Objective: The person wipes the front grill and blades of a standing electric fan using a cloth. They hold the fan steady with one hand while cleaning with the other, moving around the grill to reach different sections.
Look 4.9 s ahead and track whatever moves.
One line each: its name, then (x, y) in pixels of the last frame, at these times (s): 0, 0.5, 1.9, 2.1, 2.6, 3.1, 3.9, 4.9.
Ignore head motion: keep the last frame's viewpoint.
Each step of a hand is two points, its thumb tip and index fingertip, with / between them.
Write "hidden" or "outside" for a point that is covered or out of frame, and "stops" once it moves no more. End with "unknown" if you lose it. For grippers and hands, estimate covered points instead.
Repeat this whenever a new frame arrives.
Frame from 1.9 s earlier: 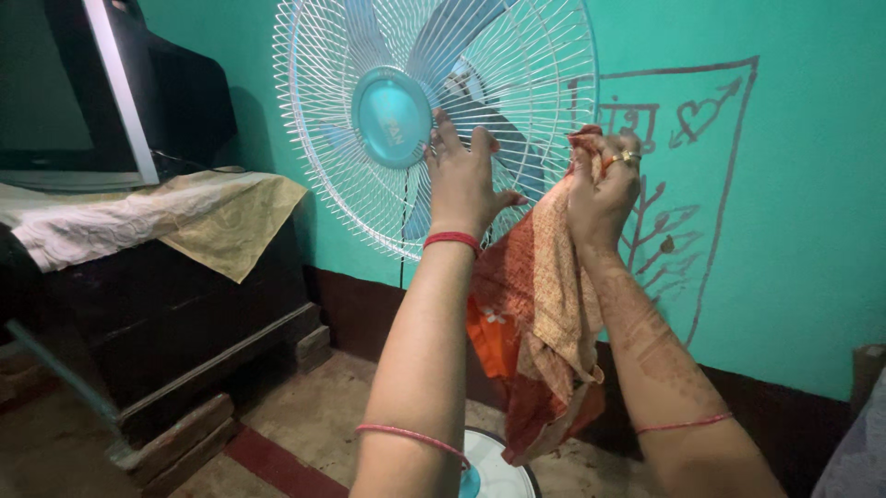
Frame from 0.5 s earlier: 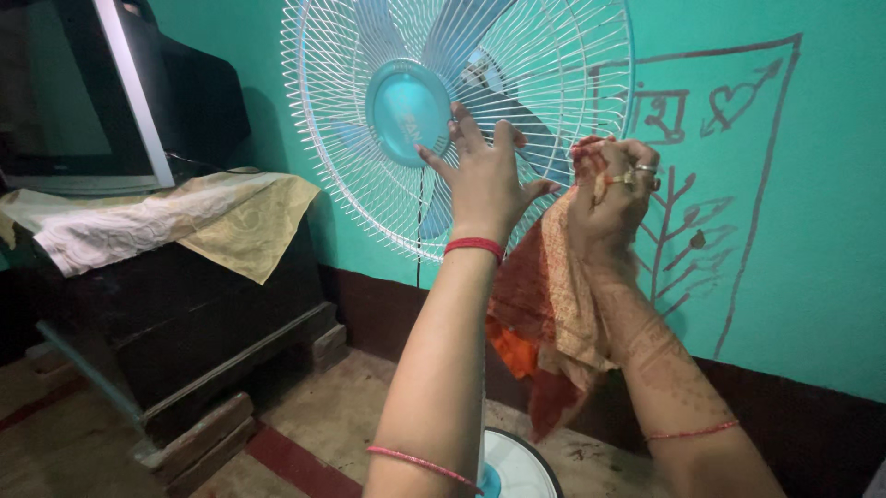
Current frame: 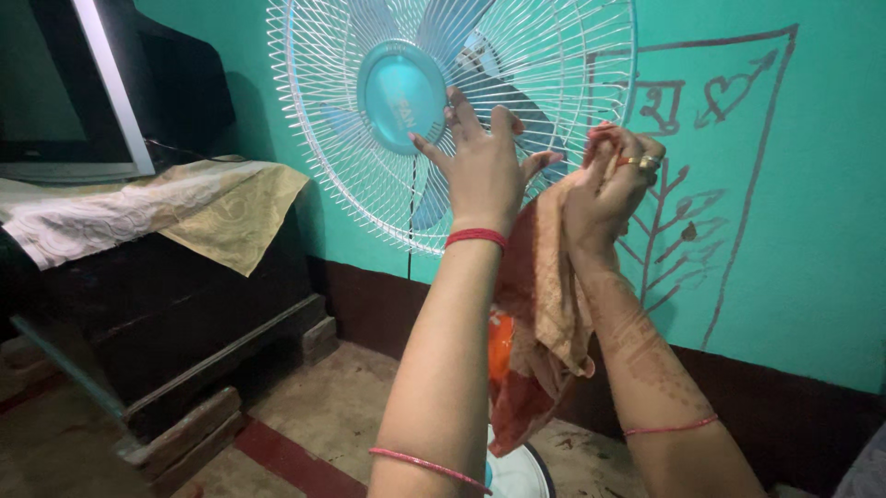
orange and red patterned cloth: (540, 288) (565, 294) (544, 311) (545, 316) (567, 338) (526, 317) (558, 325) (528, 318)
left hand: (558, 157)/(509, 130) (558, 157)/(508, 124) (544, 168)/(510, 128) (544, 166)/(509, 129) (542, 173)/(514, 121) (532, 176)/(520, 120) (539, 191)/(516, 130) (555, 177)/(519, 130)
right hand: (606, 136)/(598, 135) (612, 141)/(620, 133) (580, 165)/(589, 163) (583, 167)/(591, 168) (641, 183)/(638, 175) (536, 184)/(537, 170) (612, 188)/(606, 186) (572, 191)/(574, 189)

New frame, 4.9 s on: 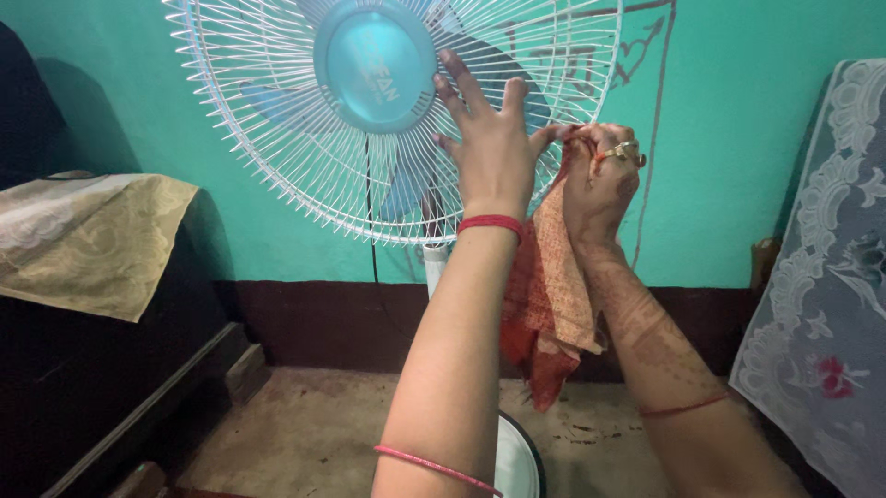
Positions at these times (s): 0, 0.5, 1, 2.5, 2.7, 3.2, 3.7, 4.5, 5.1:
orange and red patterned cloth: (551, 274) (543, 270) (558, 282) (548, 269) (547, 292) (547, 304) (542, 279) (559, 314) (543, 305)
left hand: (561, 129)/(517, 85) (573, 105)/(516, 85) (534, 117)/(513, 88) (538, 131)/(515, 84) (540, 130)/(514, 83) (541, 128)/(511, 87) (546, 129)/(514, 85) (507, 175)/(515, 73) (499, 151)/(497, 79)
right hand: (575, 141)/(576, 139) (578, 143)/(573, 140) (587, 148)/(587, 139) (583, 145)/(580, 139) (574, 163)/(569, 154) (548, 166)/(546, 156) (558, 163)/(554, 162) (543, 186)/(545, 167) (533, 174)/(533, 166)

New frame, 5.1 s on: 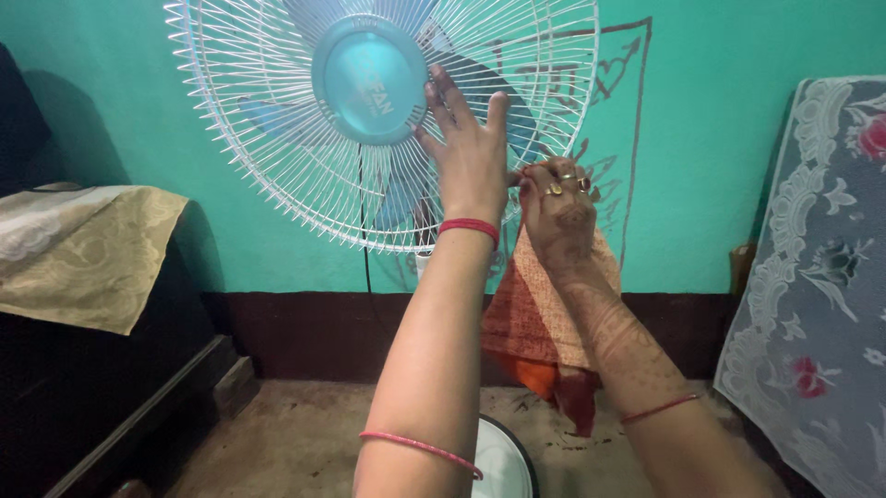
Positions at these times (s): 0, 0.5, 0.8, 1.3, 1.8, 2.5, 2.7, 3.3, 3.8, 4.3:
orange and red patterned cloth: (537, 304) (523, 295) (521, 300) (523, 334) (526, 311) (519, 306) (528, 307) (507, 318) (500, 310) (501, 301)
left hand: (496, 160)/(495, 94) (506, 161)/(498, 95) (518, 178)/(495, 93) (475, 137)/(492, 91) (475, 140)/(488, 102) (490, 162)/(493, 94) (501, 173)/(494, 90) (472, 142)/(490, 93) (494, 163)/(493, 88) (475, 148)/(492, 81)
right hand: (527, 182)/(528, 174) (544, 187)/(542, 176) (545, 186)/(545, 179) (541, 211)/(549, 202) (522, 199)/(521, 191) (535, 200)/(535, 184) (545, 198)/(545, 184) (509, 200)/(510, 187) (519, 201)/(519, 191) (530, 201)/(527, 192)

